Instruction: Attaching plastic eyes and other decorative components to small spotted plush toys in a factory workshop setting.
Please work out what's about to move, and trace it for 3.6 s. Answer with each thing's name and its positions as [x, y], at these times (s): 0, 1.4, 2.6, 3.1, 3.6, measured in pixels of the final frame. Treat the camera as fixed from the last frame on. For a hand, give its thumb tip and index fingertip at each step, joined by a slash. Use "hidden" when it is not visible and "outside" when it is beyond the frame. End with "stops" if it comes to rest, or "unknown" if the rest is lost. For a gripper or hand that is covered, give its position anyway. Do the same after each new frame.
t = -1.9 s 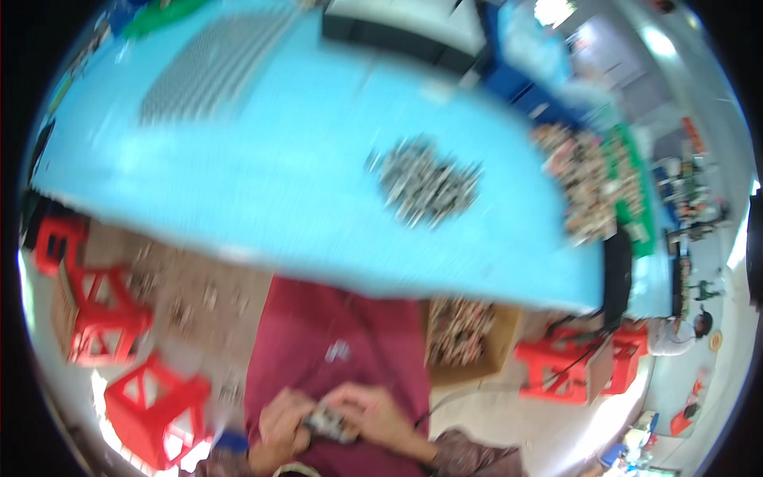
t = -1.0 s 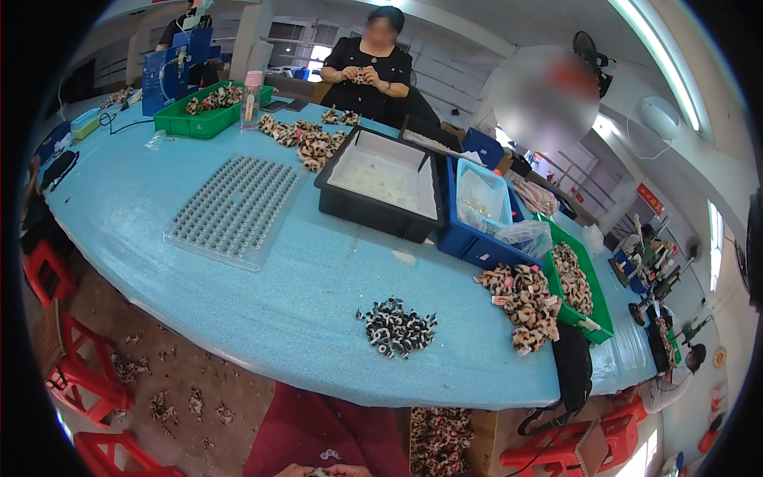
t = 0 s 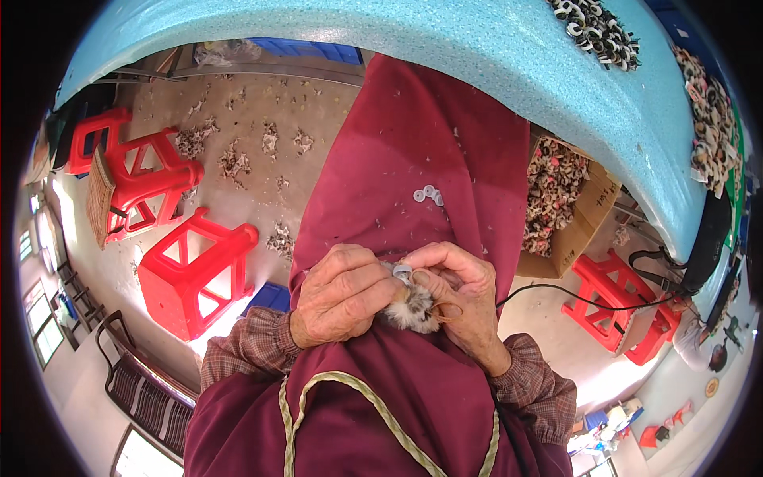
spotted plush toy: [412, 306] [408, 303] [390, 213] [389, 211] [376, 219]
left hand: [380, 292]/[395, 283] [377, 292]/[393, 282] [387, 220]/[394, 210] [390, 224]/[388, 216] [387, 230]/[388, 218]
right hand: [410, 273]/[404, 265] [414, 281]/[414, 265] [391, 231]/[394, 223] [391, 218]/[404, 215] [387, 234]/[389, 228]

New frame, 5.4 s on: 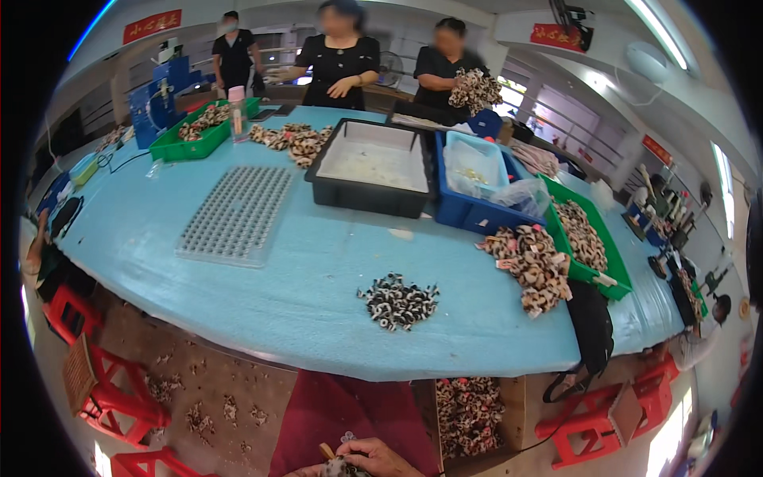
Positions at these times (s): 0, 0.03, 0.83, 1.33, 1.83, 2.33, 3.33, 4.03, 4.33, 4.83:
spotted plush toy: [341, 467] [342, 467] [372, 461] [636, 244] hidden hidden hidden hidden hidden hidden
spotted plush toy: hidden hidden hidden hidden [539, 292] [450, 377] [381, 455] [370, 456] [373, 459] [368, 466]
left hand: outside/[348, 464] outside/[349, 463] [363, 468]/[368, 454] [364, 458]/[368, 454] [349, 450]/[350, 447] [384, 430]/[393, 409] [380, 472]/[376, 452] [364, 448]/[355, 432] [370, 453]/[361, 427] [371, 467]/[363, 455]
right hand: [341, 457]/[338, 456] [343, 454]/[341, 454] [389, 466]/[385, 459] [627, 283]/[622, 282] [543, 299]/[534, 285] [476, 371]/[470, 355] [399, 445]/[391, 439] [391, 447]/[385, 442] [379, 464]/[380, 450] [374, 468]/[377, 455]

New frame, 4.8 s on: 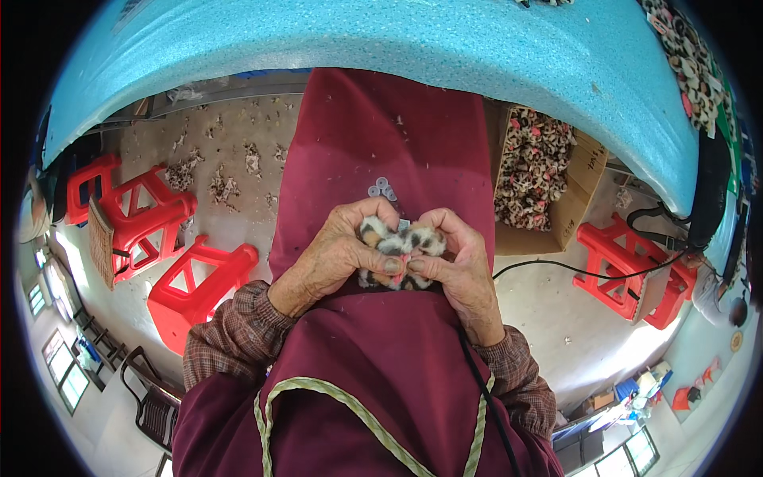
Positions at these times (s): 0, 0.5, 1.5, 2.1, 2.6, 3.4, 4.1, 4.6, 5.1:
spotted plush toy: [399, 252] [391, 238] [413, 255] [416, 252] [408, 232] [409, 232] [402, 234] [404, 232] [407, 247]
left hand: [404, 257]/[394, 230] [393, 245]/[386, 218] [398, 248]/[395, 249] [395, 238]/[395, 251] [405, 247]/[406, 244] [412, 240]/[407, 202] [400, 213]/[398, 199] [402, 210]/[390, 201] [406, 207]/[399, 205]
right hand: [408, 257]/[416, 230] [417, 253]/[418, 212] [415, 260]/[410, 244] [407, 271]/[415, 241] [419, 236]/[421, 215] [438, 235]/[442, 203] [427, 239]/[438, 227] [421, 244]/[425, 245] [431, 239]/[429, 228]

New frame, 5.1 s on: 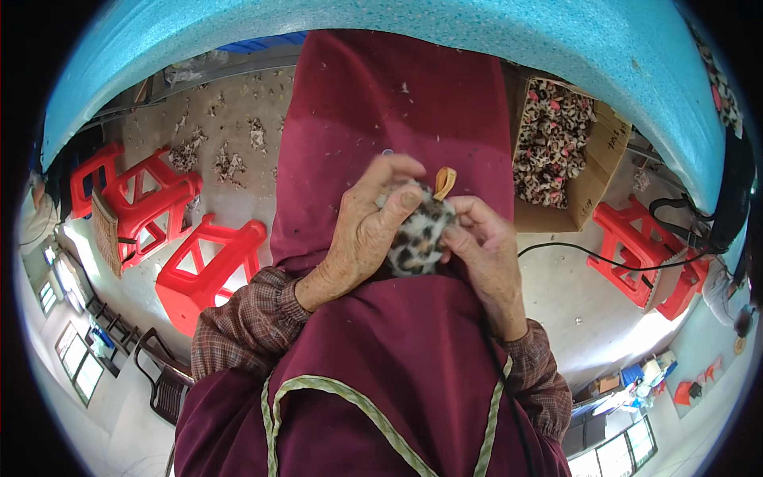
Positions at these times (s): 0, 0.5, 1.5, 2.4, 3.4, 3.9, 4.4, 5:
spotted plush toy: [417, 230] [406, 220] [416, 230] [319, 232] [338, 209] [328, 219] [346, 208] [351, 203]
left hand: [416, 187]/[409, 183] [416, 230]/[422, 198] [412, 197]/[436, 210] [305, 209]/[325, 200] [318, 183]/[344, 182] [298, 190]/[327, 186] [323, 179]/[349, 176] [333, 177]/[359, 170]
right hand: [444, 221]/[441, 209] [448, 223]/[443, 207] [455, 207]/[450, 205] [447, 150]/[450, 134] [536, 152]/[534, 141] [415, 193]/[395, 180] [569, 82]/[557, 66] outside

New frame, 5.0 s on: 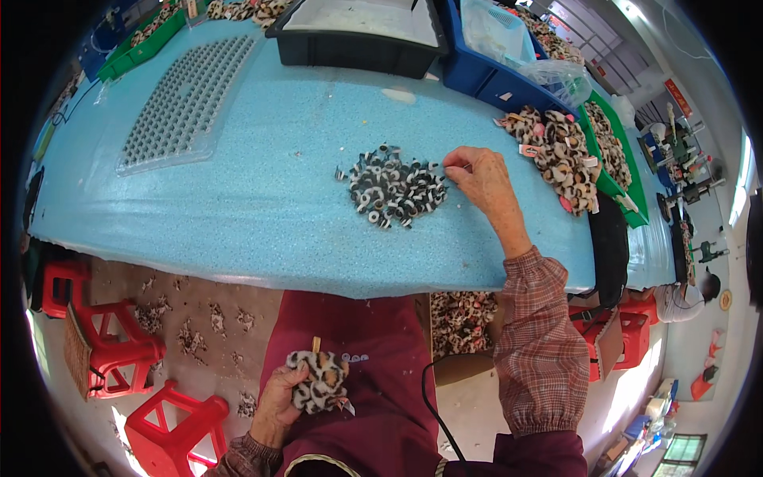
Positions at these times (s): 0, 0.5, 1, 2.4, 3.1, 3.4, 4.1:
spotted plush toy: [318, 380] [339, 372] [348, 380] [357, 408] [351, 439] [349, 442] [356, 457]
plastic toy eye: [442, 166] [400, 366] [372, 371] hidden [356, 432] hidden hidden
left hand: [305, 364]/[320, 358] [325, 353]/[341, 350] [334, 356]/[356, 359] [369, 424]/[355, 404] [344, 447]/[348, 435] [352, 446]/[346, 430] [350, 453]/[343, 449]
right hand: [451, 170]/[450, 164] [406, 359]/[404, 342] [374, 367]/[374, 353] [373, 389]/[370, 383] [374, 447]/[373, 441] [370, 450]/[374, 445] [368, 452]/[368, 445]

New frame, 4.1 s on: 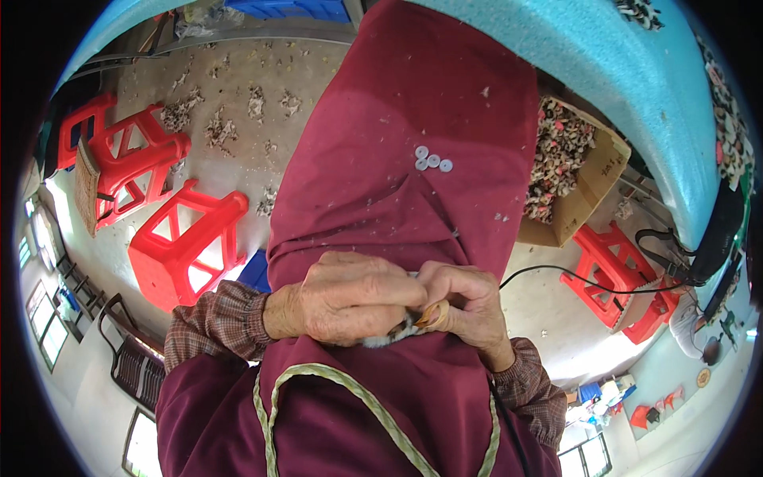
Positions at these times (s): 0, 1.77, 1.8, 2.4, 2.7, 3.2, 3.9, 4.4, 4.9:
spotted plush toy: [399, 327] [385, 286] [385, 286] [390, 263] [393, 264] [390, 256] [404, 254] [392, 234] [394, 241]
plastic toy eye: hidden hidden hidden hidden hidden hidden [400, 260] [391, 219] [399, 237]
translucent plastic washer: [446, 166] [397, 257] [395, 258] hidden hidden hidden hidden hidden hidden
left hand: [391, 315]/[384, 309] [375, 283]/[382, 272] [377, 283]/[382, 272] [400, 270]/[399, 232] [402, 271]/[397, 239] [402, 256]/[392, 225] [406, 267]/[421, 233] [407, 229]/[415, 209] [409, 251]/[417, 217]
right hand: [419, 324]/[422, 309] [404, 256]/[393, 248] [404, 258]/[393, 248] [412, 249]/[413, 245] [402, 281]/[410, 260] [401, 265]/[402, 254] [432, 209]/[442, 202] [440, 199]/[430, 202] [436, 198]/[429, 209]

